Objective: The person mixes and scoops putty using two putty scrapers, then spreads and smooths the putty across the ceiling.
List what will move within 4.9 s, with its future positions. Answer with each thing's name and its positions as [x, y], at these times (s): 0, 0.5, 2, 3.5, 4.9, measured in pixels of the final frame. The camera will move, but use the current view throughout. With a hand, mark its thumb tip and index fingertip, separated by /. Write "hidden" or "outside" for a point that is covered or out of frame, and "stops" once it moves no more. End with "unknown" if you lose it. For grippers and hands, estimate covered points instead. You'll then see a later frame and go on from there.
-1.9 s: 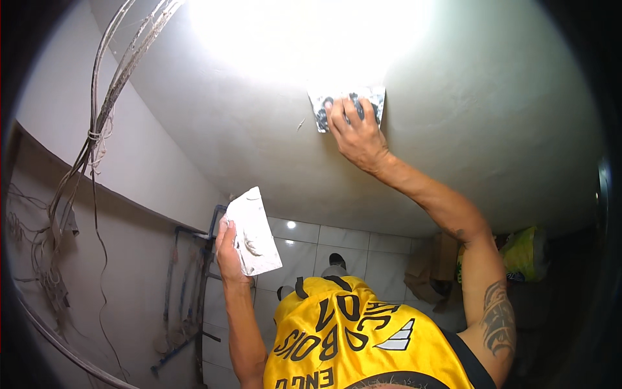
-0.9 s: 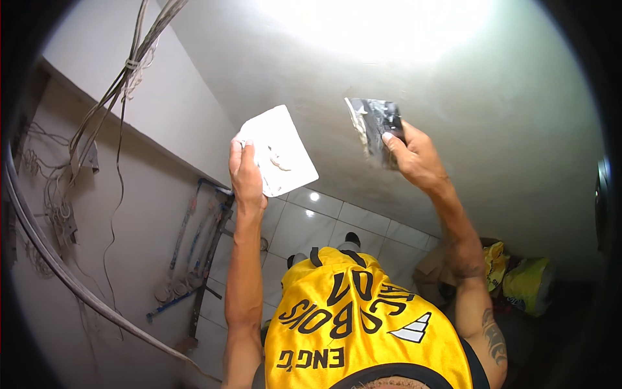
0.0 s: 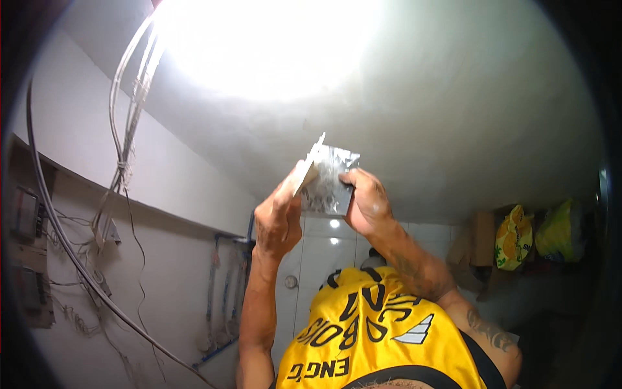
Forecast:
dark metal putty scraper: [329, 181] [329, 182] hidden [302, 113] [309, 175]
white putty-covered scraper: [309, 165] [308, 173] [273, 196] [277, 218] [304, 206]
left hand: [293, 195]/[295, 176] [285, 203]/[296, 183] [265, 216]/[262, 199] [271, 228]/[266, 217] [295, 207]/[298, 196]
right hand: [343, 173]/[326, 165] [342, 172]/[323, 164] [316, 9]/outside [307, 132]/[300, 111] [316, 179]/[313, 171]

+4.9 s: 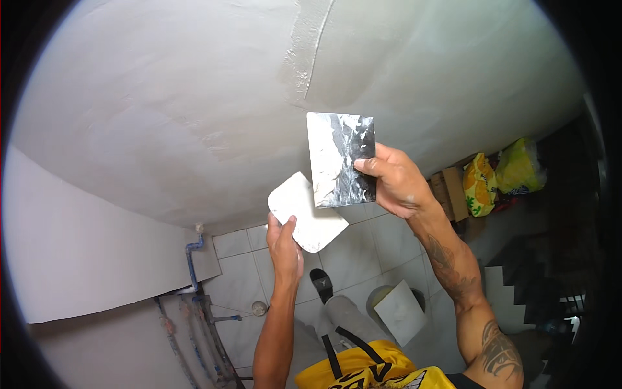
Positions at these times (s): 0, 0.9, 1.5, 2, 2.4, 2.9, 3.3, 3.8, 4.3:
dark metal putty scraper: [341, 159] hidden [366, 8] [323, 113] [390, 119] [450, 239] [461, 168] [433, 211] [450, 182]
white putty-covered scraper: [306, 213] [320, 220] [309, 228] [296, 196] [310, 193] [346, 159] [343, 169] [519, 151] [485, 278]
left hand: [294, 217]/[288, 200] [300, 226]/[296, 200] [290, 235]/[283, 210] [282, 196]/[276, 182] [285, 189]/[288, 174] [298, 171]/[328, 147] [288, 167]/[305, 122] [450, 232]/[541, 180] [425, 313]/[501, 323]

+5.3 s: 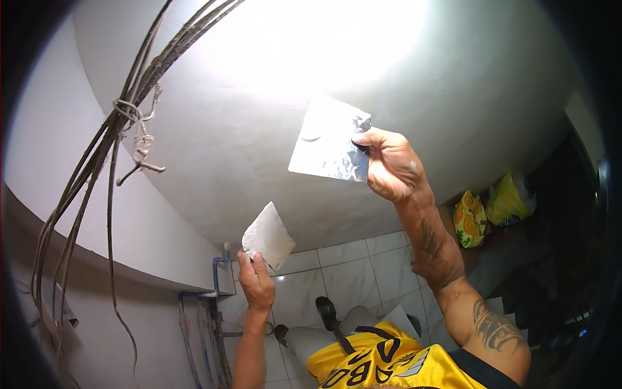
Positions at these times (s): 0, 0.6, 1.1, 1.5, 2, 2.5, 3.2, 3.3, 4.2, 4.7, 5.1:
dark metal putty scraper: [332, 141] [320, 5] [298, 70] [309, 150] [300, 120] [303, 45] [296, 175] [314, 179] [318, 149] [319, 131] [318, 177]
white putty-covered scraper: [268, 237] [284, 252] [276, 257] [273, 261] [274, 256] [279, 257] [274, 256] [276, 252] [292, 244] [286, 251] [282, 249]
left hand: [257, 255]/[255, 247] [268, 264]/[271, 262] [265, 269]/[267, 265] [259, 273]/[261, 266] [256, 267]/[259, 259] [262, 267]/[264, 259] [256, 263]/[254, 252] [257, 258]/[255, 247] [270, 244]/[274, 232] [269, 251]/[269, 241] [266, 250]/[265, 241]
right hand: [360, 134]/[337, 125] [339, 27]/outside [304, 89]/[297, 67] [306, 165]/[301, 147] [305, 137]/[299, 117] [311, 67]/[302, 43] [315, 190]/[307, 178] [324, 188]/[315, 180] [352, 10]/outside [320, 145]/[313, 129] [326, 190]/[319, 174]

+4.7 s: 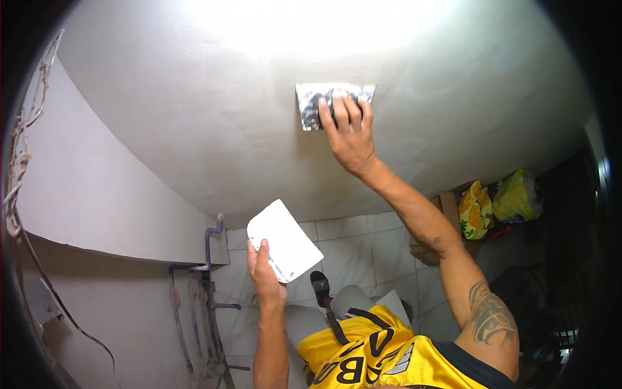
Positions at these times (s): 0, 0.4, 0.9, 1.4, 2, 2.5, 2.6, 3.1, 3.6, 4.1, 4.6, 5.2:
dark metal putty scraper: [333, 105] [325, 156] [342, 200] [380, 194] [371, 236] [451, 122] [516, 45] hidden [436, 77] [414, 121] [408, 128] [401, 134]
white putty-covered scraper: [284, 240] [280, 237] [314, 221] [298, 204] [356, 244] [332, 230] [330, 239] [340, 246] [332, 249] [328, 248] stops
left hand: [264, 240]/[265, 227] [261, 239]/[261, 227] [293, 216]/[306, 207] [271, 203]/[281, 187] [341, 249]/[344, 253] [314, 250]/[313, 243] [318, 255]/[315, 242] [324, 258]/[319, 240] [319, 261]/[313, 247] [313, 259]/[308, 247] [309, 259]/[304, 248] [304, 261]/[296, 251]
right hand: [333, 122]/[326, 101] [334, 172]/[328, 153] [359, 216]/[340, 192] [398, 212]/[382, 201] [381, 227]/[361, 215] [479, 133]/[463, 108] [527, 67]/[516, 51] unknown

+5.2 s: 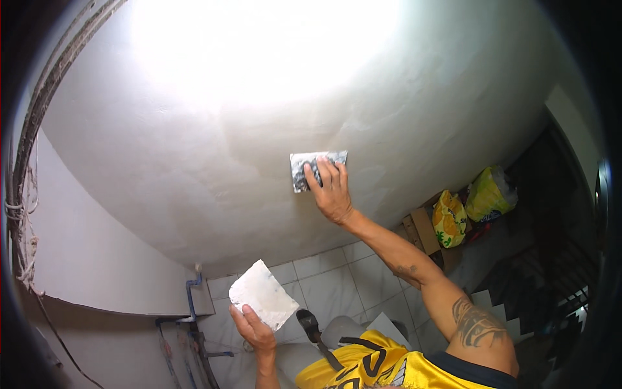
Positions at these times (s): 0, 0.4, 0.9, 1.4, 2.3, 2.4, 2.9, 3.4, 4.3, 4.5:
dark metal putty scraper: [318, 170] [388, 41] [384, 46] [328, 182] [323, 44] [312, 86] [307, 200] [316, 232] [324, 280] [319, 281]
white putty-covered scraper: [263, 296] [263, 294] [267, 294] [260, 298] [265, 295] [261, 296] [262, 292] [269, 288] [241, 282] [287, 262]
left hand: [242, 308]/[239, 298] [241, 305]/[243, 294] [243, 305]/[245, 293] [237, 307]/[233, 294] [241, 305]/[242, 294] [237, 306]/[238, 295] [235, 300]/[237, 285] [248, 289]/[254, 275] [239, 307]/[220, 287] [286, 300]/[267, 287]
right hand: [318, 181]/[310, 165] [380, 53]/[373, 32] [377, 54]/[371, 31] [330, 192]/[323, 176] [320, 58]/[310, 35] [310, 101]/[302, 76] [308, 214]/[301, 197] [333, 249]/[318, 240] [344, 280]/[330, 270] [327, 291]/[316, 273]

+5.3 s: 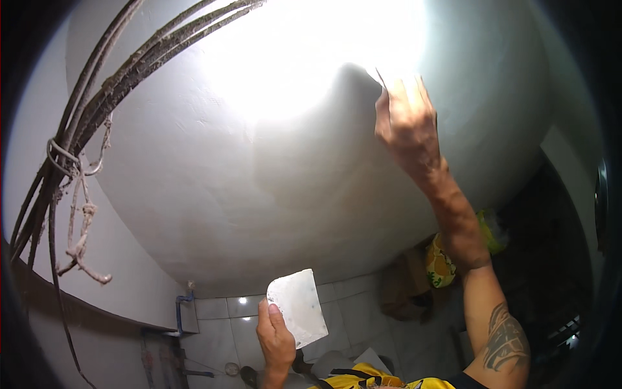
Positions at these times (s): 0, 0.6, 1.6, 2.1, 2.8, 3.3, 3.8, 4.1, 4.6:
dark metal putty scraper: [394, 78] [325, 90] [334, 152] [396, 105] [336, 190] [316, 177] [296, 164] [295, 207] [421, 41]
white putty-covered scraper: [296, 308] [292, 308] [291, 310] [292, 311] [286, 313] stops
left hand: [273, 305]/[281, 301] [267, 305]/[277, 304] [263, 309]/[272, 305] [254, 309]/[265, 309] [255, 311]/[265, 309] [256, 313]/[266, 309] [253, 317]/[263, 315] [253, 318]/[262, 316] [253, 313]/[265, 311]
right hand: [388, 95]/[384, 76] [337, 102]/[326, 79] [331, 164]/[326, 146] [386, 114]/[383, 95] [341, 198]/[336, 181] [352, 39]/[337, 10] [296, 180]/[292, 160] [302, 219]/[295, 201] [407, 47]/[417, 29]

